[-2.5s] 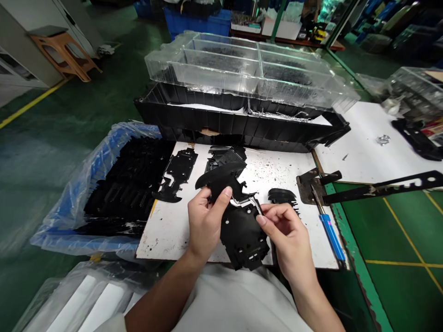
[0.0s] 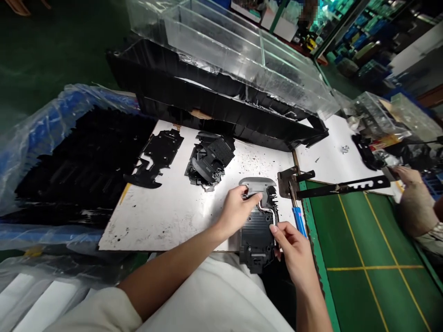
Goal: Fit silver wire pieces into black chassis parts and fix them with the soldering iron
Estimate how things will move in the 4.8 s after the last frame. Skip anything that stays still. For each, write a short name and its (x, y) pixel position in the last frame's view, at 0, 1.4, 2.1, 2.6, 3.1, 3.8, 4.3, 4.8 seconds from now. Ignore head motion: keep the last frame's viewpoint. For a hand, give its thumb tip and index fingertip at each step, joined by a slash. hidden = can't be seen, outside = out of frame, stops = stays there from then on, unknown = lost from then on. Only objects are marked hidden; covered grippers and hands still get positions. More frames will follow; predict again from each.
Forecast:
black chassis plate: (258, 224) (271, 216) stops
black chassis plate: (211, 159) (211, 159) (211, 159) (211, 159) (205, 164) (204, 193) (193, 176) (208, 277)
bent silver wire: hidden hidden hidden hidden hidden (282, 78) (277, 214) (263, 206)
right hand: (271, 227)/(274, 237) (278, 291)/(272, 297) unknown

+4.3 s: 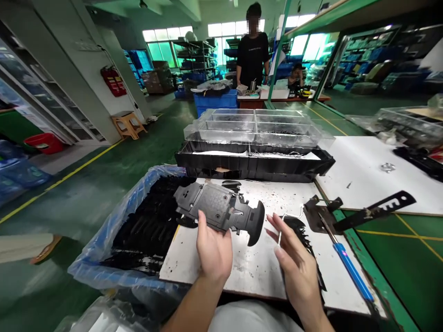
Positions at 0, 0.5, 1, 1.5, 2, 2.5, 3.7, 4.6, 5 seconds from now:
black chassis plate: (218, 208) (231, 280) (247, 249) (252, 248) (251, 241) (252, 246) (250, 251) (250, 239) (249, 229)
bent silver wire: (280, 232) (268, 227) (301, 226) (266, 236) (265, 229) (264, 228) (262, 232) (260, 220) (259, 210)
right hand: (275, 243)/(277, 217) (266, 237)/(262, 229) (290, 252)/(280, 239) (274, 246)/(275, 252) (276, 245)/(274, 245) (272, 240)/(277, 250) (265, 248)/(274, 248) (263, 233)/(275, 246) (268, 223)/(276, 229)

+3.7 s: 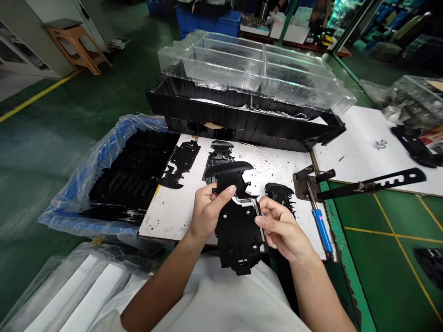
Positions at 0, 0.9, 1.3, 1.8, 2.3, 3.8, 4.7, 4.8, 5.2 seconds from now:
black chassis plate: (237, 219) (239, 209) (233, 204) (213, 206) (186, 214) (175, 207) (203, 206) (207, 203) (253, 153)
bent silver wire: (253, 201) (252, 189) (251, 180) (241, 182) (228, 184) (220, 182) (229, 186) (231, 182) (263, 139)
left hand: (235, 186)/(237, 193) (241, 173)/(238, 179) (241, 161)/(236, 173) (234, 164)/(224, 182) (225, 163)/(210, 182) (222, 163)/(209, 179) (229, 168)/(223, 182) (230, 167)/(224, 181) (210, 157)/(204, 155)
right hand: (254, 219)/(262, 217) (253, 202)/(263, 214) (261, 192)/(267, 198) (250, 200)/(256, 204) (249, 199)/(254, 204) (243, 199)/(250, 204) (245, 195)/(252, 202) (245, 193)/(252, 200) (270, 149)/(280, 155)

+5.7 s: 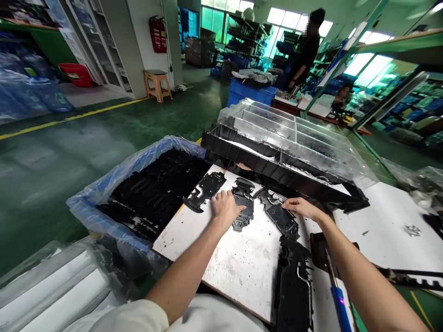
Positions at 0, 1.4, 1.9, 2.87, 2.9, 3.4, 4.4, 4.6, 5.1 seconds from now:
black chassis plate: (242, 204) (228, 236) (255, 254) (258, 243) (258, 243) (259, 238) (253, 245) (251, 245) (241, 256)
bent silver wire: hidden (289, 166) (271, 231) (274, 227) (274, 227) (271, 229) (266, 228) (264, 228) (255, 248)
left hand: (245, 205)/(232, 196) (227, 218)/(243, 217) (259, 221)/(255, 216) (259, 222)/(259, 212) (259, 222)/(259, 212) (262, 216)/(263, 210) (260, 208)/(255, 217) (258, 208)/(255, 215) (253, 230)/(247, 228)
right hand: (280, 205)/(284, 209) (311, 161)/(300, 167) (295, 245)/(290, 239) (290, 252)/(282, 254) (290, 252)/(282, 254) (283, 250)/(276, 253) (272, 252)/(272, 260) (277, 241)/(271, 257) (253, 253)/(257, 272)

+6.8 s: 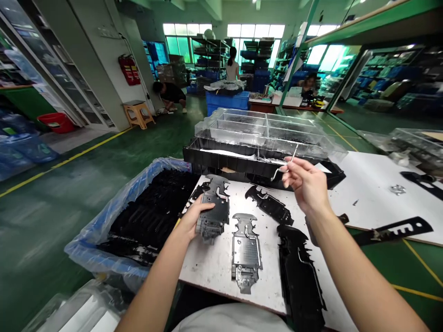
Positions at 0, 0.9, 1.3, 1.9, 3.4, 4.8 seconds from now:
black chassis plate: (215, 207) (251, 257) (251, 252) (254, 251) (242, 243) (209, 259)
bent silver wire: (285, 166) (266, 236) (264, 231) (268, 229) (256, 226) (221, 243)
left hand: (218, 206)/(218, 196) (253, 223)/(251, 230) (252, 218)/(255, 227) (252, 211)/(255, 226) (246, 209)/(245, 221) (198, 204)/(188, 202)
right hand: (288, 162)/(286, 160) (278, 255)/(281, 248) (280, 252)/(274, 241) (283, 254)/(280, 242) (258, 243)/(259, 248) unknown

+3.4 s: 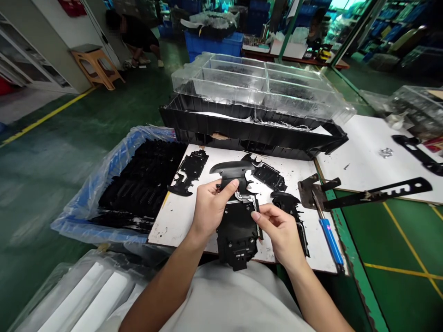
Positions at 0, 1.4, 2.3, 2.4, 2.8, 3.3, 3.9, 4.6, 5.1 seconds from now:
black chassis plate: (237, 217) (200, 235) (200, 235) (200, 235) (200, 235) (200, 235) hidden hidden hidden
black chassis plate: (188, 172) (189, 172) (195, 172) (208, 176) (232, 223) (209, 259) (221, 246) (223, 240) (225, 232)
bent silver wire: (253, 198) (213, 219) (213, 219) (213, 219) hidden hidden hidden hidden hidden
bent silver wire: hidden hidden (273, 162) (276, 169) (276, 186) (242, 234) (241, 217) (243, 215) (240, 211)
left hand: (240, 180)/(239, 193) (186, 176)/(174, 175) (190, 173)/(187, 175) (208, 188)/(201, 177) (218, 212)/(219, 196) (207, 201)/(220, 209) (215, 208)/(215, 200) (220, 201)/(222, 199) (224, 196)/(224, 194)

